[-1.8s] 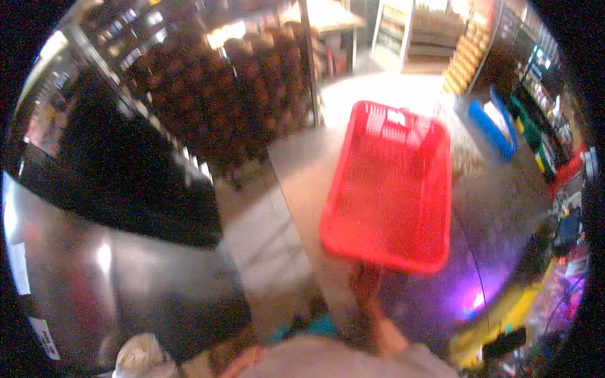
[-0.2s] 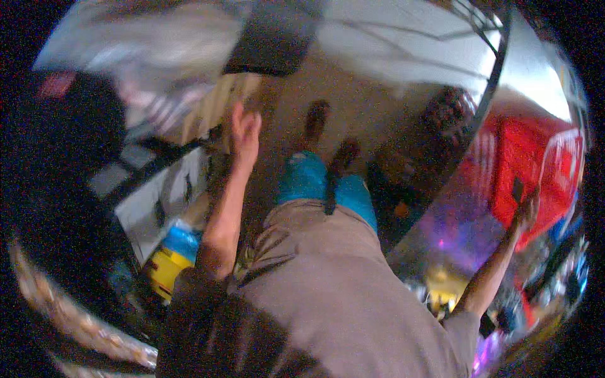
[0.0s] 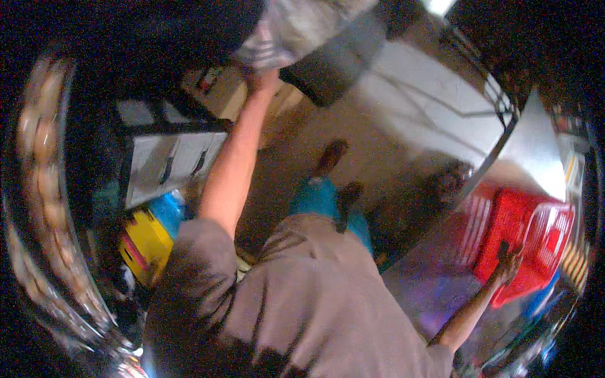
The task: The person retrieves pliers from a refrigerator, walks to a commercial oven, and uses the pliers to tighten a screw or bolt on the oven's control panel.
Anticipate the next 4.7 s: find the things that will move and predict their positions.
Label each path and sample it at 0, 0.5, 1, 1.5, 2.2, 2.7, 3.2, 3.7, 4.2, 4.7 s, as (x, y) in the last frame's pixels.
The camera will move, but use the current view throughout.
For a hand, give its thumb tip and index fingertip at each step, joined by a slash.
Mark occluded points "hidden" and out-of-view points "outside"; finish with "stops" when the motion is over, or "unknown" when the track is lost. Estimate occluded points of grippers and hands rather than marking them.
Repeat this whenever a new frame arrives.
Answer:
red plastic crate: (525, 244) (515, 272) (518, 279) (506, 288) (503, 274) (503, 274) hidden hidden hidden hidden
grey refrigerator door: (317, 38) (337, 12) (486, 27) (502, 95) (482, 79) stops
left hand: (268, 62)/(248, 55) (320, 65)/(296, 52) (458, 128)/(446, 91) (441, 179)/(443, 154) (307, 180)/(290, 167) (252, 110)/(203, 120) (243, 110)/(205, 121) (253, 102)/(206, 116) (253, 105)/(212, 120) (250, 104)/(210, 122)
right hand: (512, 250)/(521, 250) (504, 256)/(515, 257) (502, 256)/(512, 260) (500, 255)/(515, 260) (490, 235)/(486, 223) (427, 151)/(427, 140) (444, 65)/(437, 52) (349, 55)/(344, 25) (281, 52)/(284, 25) (299, 8)/outside

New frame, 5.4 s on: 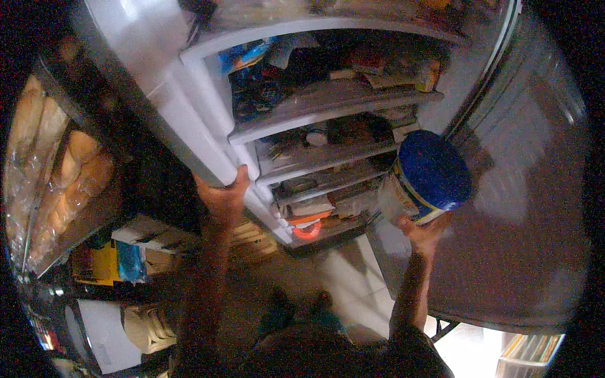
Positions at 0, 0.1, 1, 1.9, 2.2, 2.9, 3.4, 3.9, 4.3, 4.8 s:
clear plastic tub with blue lid: (423, 181) (422, 182) (346, 240) (373, 91) (355, 93) (354, 89) hidden hidden hidden hidden
left hand: (245, 169)/(206, 154) (242, 167)/(204, 154) (243, 171)/(204, 155) (264, 177)/(225, 162) (262, 174)/(226, 161) (268, 173)/(235, 157) (261, 166)/(226, 152) (240, 182)/(204, 166) (232, 190)/(202, 176) (229, 193)/(196, 178)
right hand: (400, 217)/(448, 189) (391, 220)/(444, 190) (333, 283)/(364, 222) (342, 117)/(408, 93) (344, 127)/(389, 106) (321, 171)/(330, 146) (321, 146)/(330, 121) (318, 161)/(333, 135) (317, 128)/(327, 95) (326, 141)/(336, 113)

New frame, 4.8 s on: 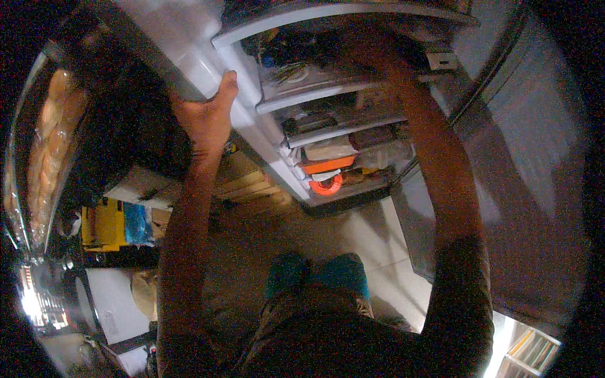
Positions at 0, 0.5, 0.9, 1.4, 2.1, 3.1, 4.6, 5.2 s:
left hand: (233, 75)/(197, 64) (222, 83)/(185, 76) (215, 78)/(181, 68) (229, 80)/(185, 64) (235, 75)/(190, 56) (241, 64)/(188, 51) (231, 67)/(183, 56) (220, 67)/(197, 67)
right hand: (343, 39)/(350, 16) (357, 24)/(364, 6) (356, 20)/(364, 3) (342, 46)/(346, 29) (360, 31)/(359, 24) (327, 39)/(328, 33) (376, 34)/(371, 38) (372, 5)/(361, 10)

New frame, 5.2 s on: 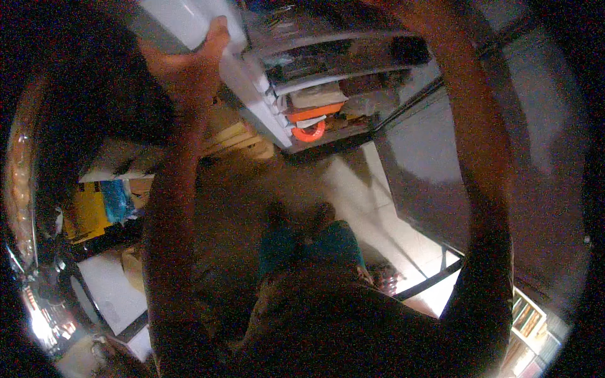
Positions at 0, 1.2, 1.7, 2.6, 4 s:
left hand: (197, 34)/(171, 37) (162, 20)/(120, 39) (173, 24)/(134, 14) (160, 29)/(116, 36) (218, 62)/(179, 49)
right hand: outside (258, 54)/(283, 20) (260, 64)/(282, 35) (359, 50)/(370, 37) (383, 170)/(371, 169)

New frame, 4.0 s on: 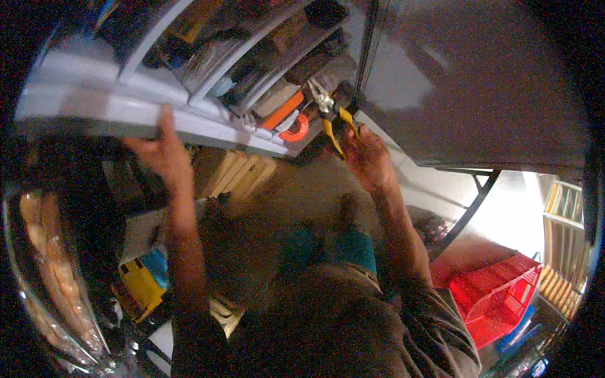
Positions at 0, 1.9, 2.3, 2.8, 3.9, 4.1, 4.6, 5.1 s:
grey refrigerator door: (468, 90) (468, 90) (468, 90) (468, 90) (422, 20) (447, 41) (357, 61) (277, 17)
yellow-handled pliers: (329, 112) (481, 305) (496, 285) (484, 304) (387, 293) (388, 284) (369, 275) (385, 267)
left hand: (169, 113)/(134, 119) (471, 336)/(453, 335) (492, 319)/(472, 313) (477, 309)/(463, 318) (496, 139)/(493, 133) (486, 148)/(484, 142) (361, 243)/(378, 234) (356, 229)/(360, 217)
right hand: (364, 129)/(352, 133) (482, 308)/(470, 298) (497, 292)/(492, 271) (490, 311)/(471, 296) (401, 287)/(387, 297) (393, 274)/(380, 286) (367, 271)/(361, 281) (378, 273)/(377, 266)

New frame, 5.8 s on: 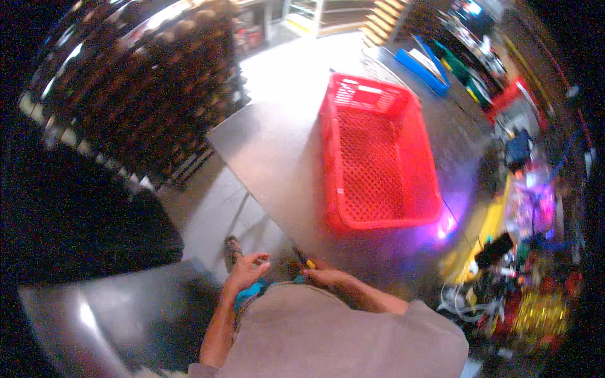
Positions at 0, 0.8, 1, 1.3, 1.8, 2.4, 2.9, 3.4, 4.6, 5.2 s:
yellow-handled pliers: (306, 262) (284, 204) (273, 177) (266, 179) (263, 187) (266, 180) (263, 180) (271, 170) (279, 160) (323, 59)
left hand: (268, 266)/(266, 259) (79, 80)/(92, 58) (202, 62)/(245, 62) (250, 130)/(253, 125) (249, 123)/(251, 122) (229, 134)/(229, 135) (241, 142)/(241, 143) (248, 118)/(249, 118) (282, 86)/(280, 89) (302, 56)/(300, 58)
right hand: (303, 272)/(306, 271) (274, 211)/(278, 219) (261, 184)/(266, 192) (261, 176)/(263, 187) (250, 186)/(261, 191) (256, 181)/(262, 189) (250, 176)/(256, 186) (263, 171)/(269, 178) (272, 154)/(273, 162) (321, 53)/(318, 63)

